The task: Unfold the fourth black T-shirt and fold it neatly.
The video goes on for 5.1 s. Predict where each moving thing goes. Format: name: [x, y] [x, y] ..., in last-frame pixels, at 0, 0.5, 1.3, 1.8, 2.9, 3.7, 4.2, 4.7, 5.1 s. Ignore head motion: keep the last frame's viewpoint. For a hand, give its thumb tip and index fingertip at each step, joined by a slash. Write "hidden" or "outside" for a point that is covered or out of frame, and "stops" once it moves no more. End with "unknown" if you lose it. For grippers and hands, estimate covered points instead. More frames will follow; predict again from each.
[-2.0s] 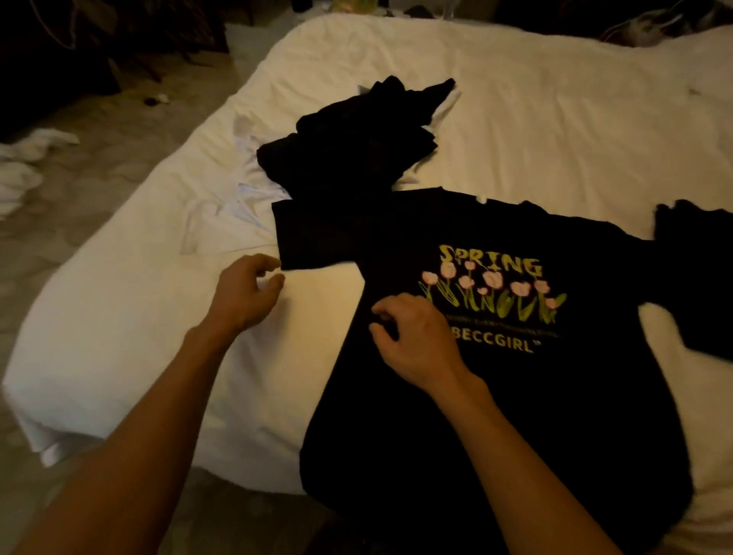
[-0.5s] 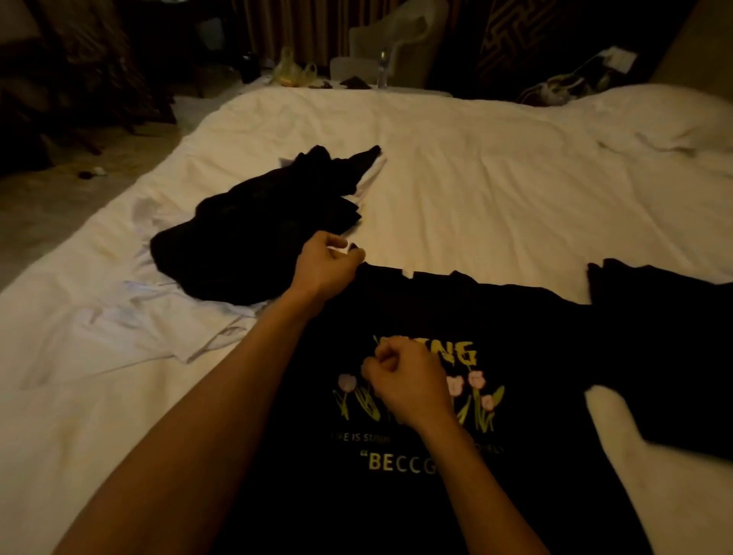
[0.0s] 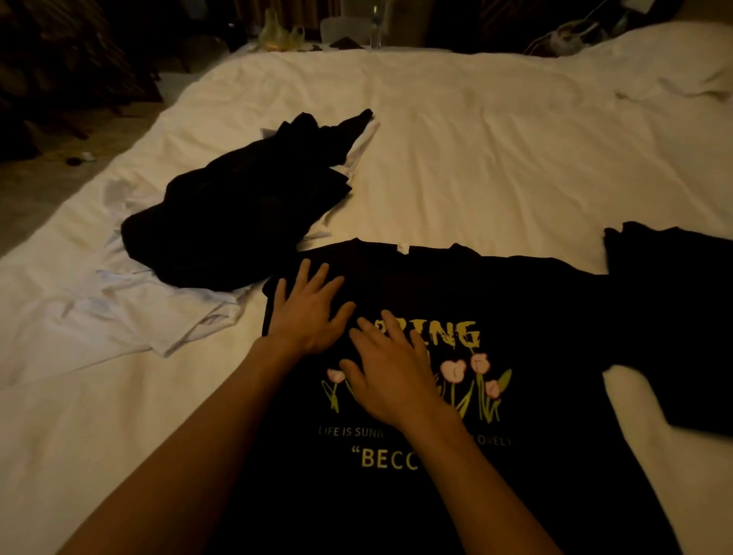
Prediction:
black T-shirt with tulip print: [433, 418] [434, 420] [466, 406] [487, 373] [428, 426] [418, 441] [426, 499] [428, 519] [422, 485]
left hand: [349, 300]/[340, 275] [366, 302]/[348, 264] [665, 308]/[652, 285] [688, 303]/[689, 280] [456, 270]/[470, 261] [475, 311]/[457, 272] [325, 491]/[292, 434] outside outside
right hand: [343, 354]/[349, 323] [365, 348]/[369, 319] outside [709, 372]/[726, 395] [529, 317]/[528, 311] [512, 322]/[531, 289] outside/[641, 520] outside outside

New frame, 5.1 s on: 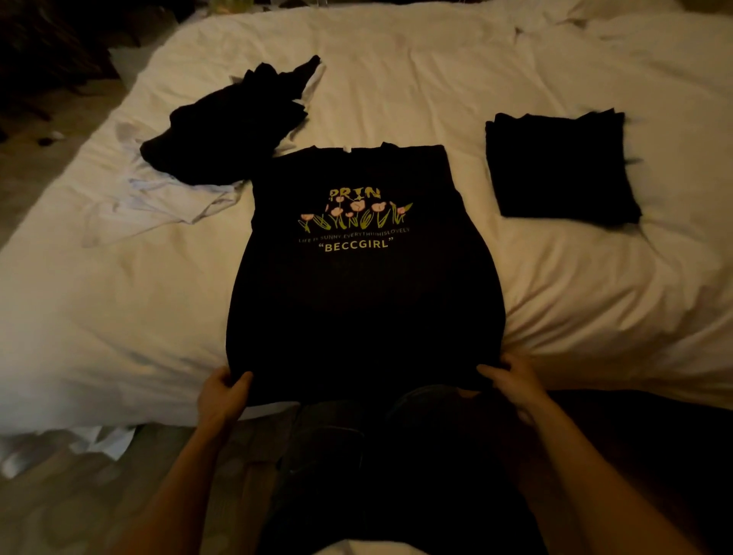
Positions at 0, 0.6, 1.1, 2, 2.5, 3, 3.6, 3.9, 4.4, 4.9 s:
black T-shirt with tulip print: [364, 269] [364, 286] [358, 303] [358, 260] [361, 225] [367, 218] [368, 223] [364, 210] [362, 193] [361, 193]
left hand: [247, 374]/[247, 376] [220, 402]/[227, 404] [177, 408]/[180, 401] [154, 321]/[155, 305] [187, 190]/[190, 192] [240, 150]/[244, 148] [252, 145]/[243, 148] [258, 169]/[243, 159] [252, 222]/[250, 237] [241, 226]/[240, 230]
right hand: [478, 365]/[480, 358] [527, 381]/[532, 377] [550, 388]/[553, 389] [585, 283]/[583, 277] [543, 179]/[545, 182] [480, 140]/[480, 146] [449, 139]/[455, 145] [449, 158]/[466, 159] [463, 214]/[466, 224] [479, 220]/[480, 216]

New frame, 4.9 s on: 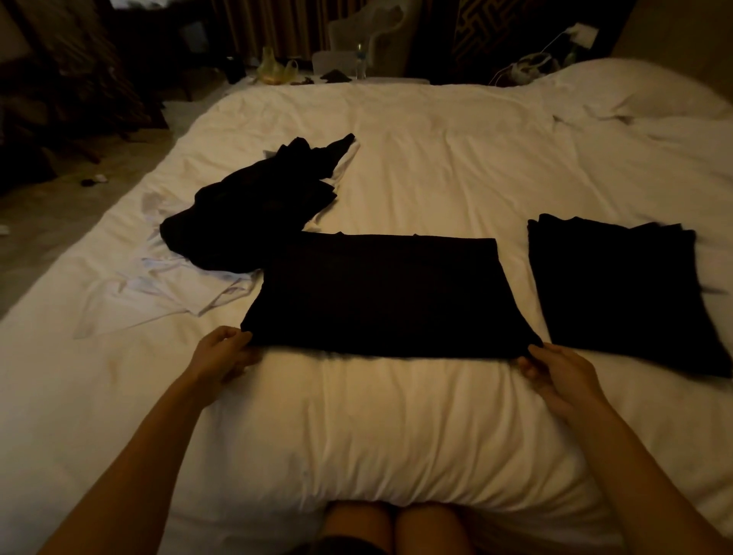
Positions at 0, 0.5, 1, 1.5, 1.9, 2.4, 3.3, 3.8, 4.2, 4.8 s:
black T-shirt with tulip print: [387, 298] [388, 298] [387, 317] [398, 371] [401, 381] [392, 384] [403, 376] [401, 377] [398, 377] [440, 370]
left hand: [248, 335]/[246, 340] [255, 342]/[259, 339] [232, 373]/[236, 371] [210, 439]/[217, 450] [215, 460]/[219, 450] [232, 385]/[229, 371] [271, 302]/[266, 305] [273, 293]/[260, 304] [273, 305]/[270, 307] [342, 254]/[337, 252]
right hand: [527, 353]/[529, 347] [530, 348]/[534, 346] [552, 372]/[558, 367] [592, 448]/[595, 442] [594, 466]/[596, 461] [570, 428]/[571, 419] [227, 461]/[238, 434] [252, 418]/[252, 408] [232, 433]/[232, 426] [364, 404]/[366, 409]

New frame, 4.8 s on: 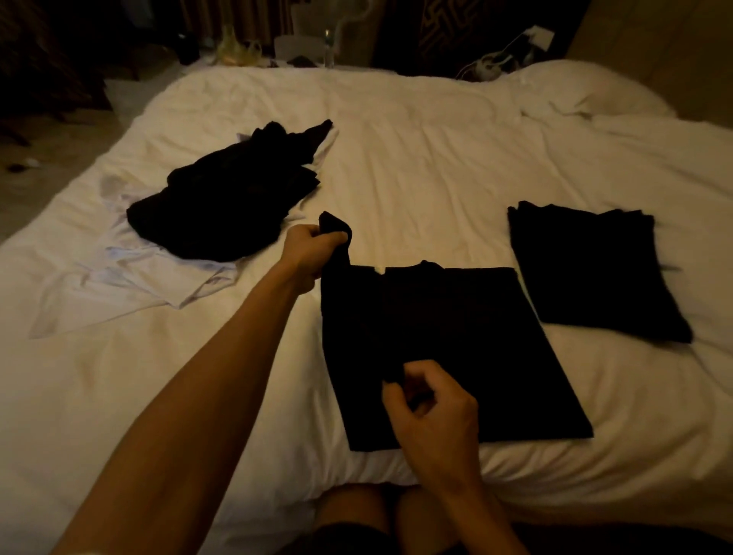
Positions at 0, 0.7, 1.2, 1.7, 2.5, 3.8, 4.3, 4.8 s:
black T-shirt with tulip print: [447, 349] [449, 357] [449, 353] [455, 339] [492, 320] [597, 165] [548, 272] [544, 276]
left hand: [345, 236]/[338, 235] [512, 263]/[508, 262] [462, 290]/[459, 289] [436, 399]/[408, 396] [493, 332]/[493, 331] [647, 66]/[643, 61] [561, 259]/[562, 253] [557, 302]/[548, 294]
right hand: [386, 383]/[393, 387] [573, 416]/[581, 420] [570, 408]/[578, 417] [578, 414]/[566, 410] [728, 388]/[728, 369] outside [669, 278]/[676, 266] [669, 323]/[666, 313]

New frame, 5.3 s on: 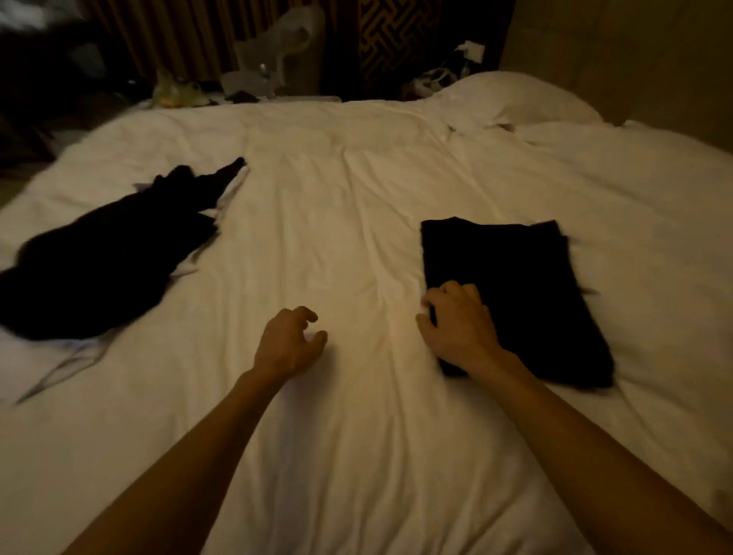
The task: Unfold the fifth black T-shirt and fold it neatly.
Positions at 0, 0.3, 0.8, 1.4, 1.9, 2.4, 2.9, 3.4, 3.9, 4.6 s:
black T-shirt with green lettering: [103, 263] [103, 263] [103, 263] [128, 296] [171, 372] [202, 408] [230, 292] [267, 376] [261, 381] [244, 380]
left hand: [325, 331]/[314, 318] [164, 338]/[151, 321] [98, 336]/[79, 314] [100, 373]/[99, 365] [120, 484]/[126, 463] outside/[82, 521] outside outside [1, 363]/outside [63, 400]/[77, 404]
right hand: [418, 311]/[425, 300] [256, 320]/[259, 307] [143, 325]/[130, 286] [155, 349]/[159, 350] [199, 453]/[207, 447] [250, 520]/[260, 478] [218, 102]/[297, 140] [285, 308]/[362, 319] [279, 342]/[296, 353] [274, 359]/[260, 343]

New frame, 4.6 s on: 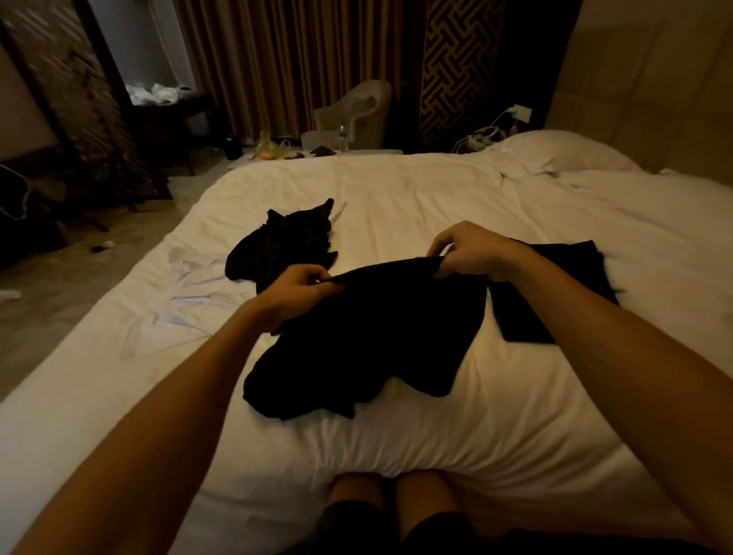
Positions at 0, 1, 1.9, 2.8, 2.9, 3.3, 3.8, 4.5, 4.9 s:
black T-shirt with green lettering: [366, 332] [400, 325] [391, 352] [353, 332] [350, 326] [380, 309] [407, 239] [396, 296] [370, 389]
left hand: [340, 285]/[340, 290] [272, 268]/[275, 270] [291, 406]/[290, 379] [237, 265]/[238, 273] [240, 248]/[238, 259] [240, 185]/[235, 190] outside [224, 37]/[211, 42] [307, 294]/[296, 295]
right hand: [434, 275]/[427, 267] [457, 254]/[467, 252] [354, 349]/[326, 338] [388, 227]/[388, 243] [399, 211]/[404, 227] [490, 170]/[482, 159] outside [539, 37]/[564, 30] [418, 298]/[427, 292]

